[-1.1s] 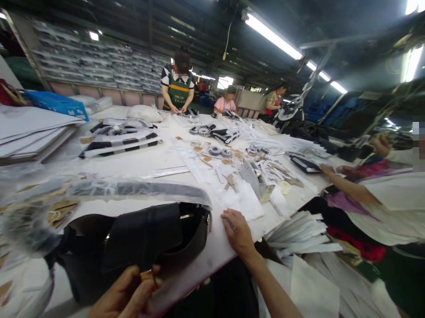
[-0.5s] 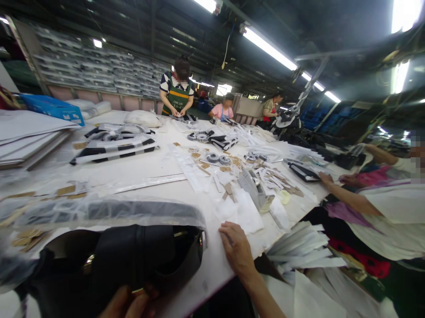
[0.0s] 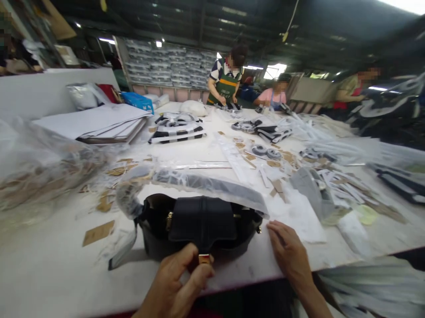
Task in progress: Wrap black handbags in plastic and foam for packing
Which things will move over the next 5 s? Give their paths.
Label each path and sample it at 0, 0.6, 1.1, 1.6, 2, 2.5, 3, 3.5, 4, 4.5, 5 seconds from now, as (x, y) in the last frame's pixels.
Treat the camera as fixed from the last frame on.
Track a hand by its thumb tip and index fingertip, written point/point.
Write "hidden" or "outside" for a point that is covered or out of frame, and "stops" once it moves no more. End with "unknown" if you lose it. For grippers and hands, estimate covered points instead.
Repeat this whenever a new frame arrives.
black handbag with plastic-wrapped strap: (201, 230) (200, 229) (198, 225) (198, 228) (200, 226) (203, 235) (198, 231) (195, 237) (197, 227) stops
left hand: (207, 258)/(206, 272) (205, 254)/(207, 261) (212, 193)/(210, 188) (209, 192)/(211, 173) (212, 202)/(206, 194) (201, 209)/(205, 214) (217, 217)/(219, 219) (156, 263)/(166, 280) (197, 280)/(207, 266) (200, 286)/(204, 273) (198, 262)/(200, 262)
right hand: (268, 231)/(265, 226) (255, 281)/(243, 266) (206, 258)/(199, 251) (206, 260)/(199, 253) (204, 272)/(197, 263) (208, 265)/(201, 251) (206, 267)/(199, 259) (205, 270)/(200, 269) (210, 263)/(200, 240) (207, 258)/(205, 224) (207, 261)/(203, 229)

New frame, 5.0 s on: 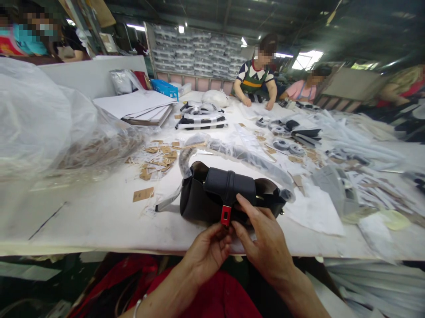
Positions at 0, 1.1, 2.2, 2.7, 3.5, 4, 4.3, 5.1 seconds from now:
black handbag with plastic-wrapped strap: (229, 199) (230, 197) (231, 194) (234, 188) (226, 194) (231, 194) stops
left hand: (224, 225)/(226, 226) (229, 219)/(231, 236) (228, 217)/(227, 219) (235, 220)/(235, 226) (227, 229)/(231, 222) (231, 226)/(231, 221) stops
right hand: (237, 221)/(237, 196) (238, 222)/(234, 201) (297, 214)/(298, 208) (298, 214)/(297, 217) (305, 213)/(302, 215) (305, 213)/(305, 212) (300, 212)/(296, 213) (308, 203)/(303, 199)

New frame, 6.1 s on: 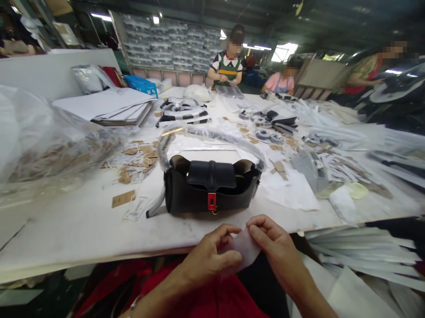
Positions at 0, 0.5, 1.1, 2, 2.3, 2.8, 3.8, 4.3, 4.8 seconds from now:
black handbag with plastic-wrapped strap: (211, 187) (211, 187) (214, 185) (216, 188) (216, 186) (212, 203) (219, 195) (221, 198) (222, 201)
small translucent plastic sleeve: (242, 250) (236, 245) (250, 217) (250, 217) (250, 217) hidden hidden hidden hidden
left hand: (242, 257)/(242, 237) (231, 239)/(231, 247) (204, 183)/(208, 176) (209, 200)/(218, 178) (214, 198)/(220, 169) (227, 235)/(226, 240) (239, 231)/(236, 232) unknown
right hand: (252, 227)/(250, 228) (250, 224)/(249, 231) (261, 200)/(261, 200) (263, 200)/(262, 200) (262, 201)/(262, 201) (265, 197)/(260, 196) unknown

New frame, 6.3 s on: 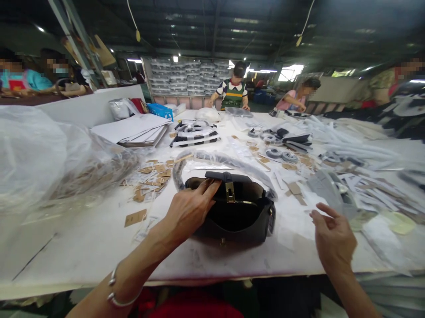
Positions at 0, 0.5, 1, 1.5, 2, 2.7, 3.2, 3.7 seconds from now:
left hand: (210, 200)/(220, 179) (212, 185)/(217, 170) (220, 191)/(220, 185) (219, 210)/(224, 198) stops

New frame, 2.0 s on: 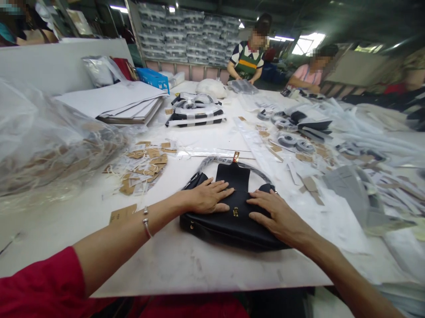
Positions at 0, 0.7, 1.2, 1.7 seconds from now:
right hand: (248, 213)/(243, 203) (236, 208)/(233, 215) (239, 204)/(235, 216) (234, 222)/(232, 202)

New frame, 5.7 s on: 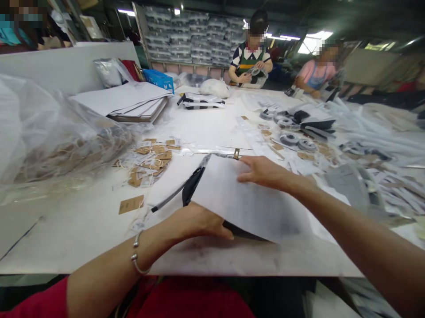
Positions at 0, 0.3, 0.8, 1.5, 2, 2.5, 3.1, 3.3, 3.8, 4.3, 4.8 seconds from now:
thin white foam sheet: (246, 199) (248, 199) (243, 195) (234, 185) (241, 188) (244, 191) (248, 189) (248, 190) (244, 189) stops
left hand: (230, 237)/(234, 202) (234, 236)/(240, 196) (231, 239)/(235, 204) (232, 238)/(234, 202) (233, 241)/(230, 214) (237, 239)/(228, 213) (241, 236)/(235, 202) (243, 238)/(236, 201) (245, 232)/(234, 202) (245, 237)/(229, 218) (250, 242)/(241, 208)
right hand: (240, 177)/(235, 167) (243, 190)/(237, 172) (257, 229)/(247, 216) (235, 197)/(231, 198) (236, 205)/(229, 204) (241, 209)/(235, 203) (247, 209)/(237, 209) (249, 211)/(237, 209) (248, 209)/(239, 209) (244, 210)/(238, 212) (244, 210)/(242, 213)

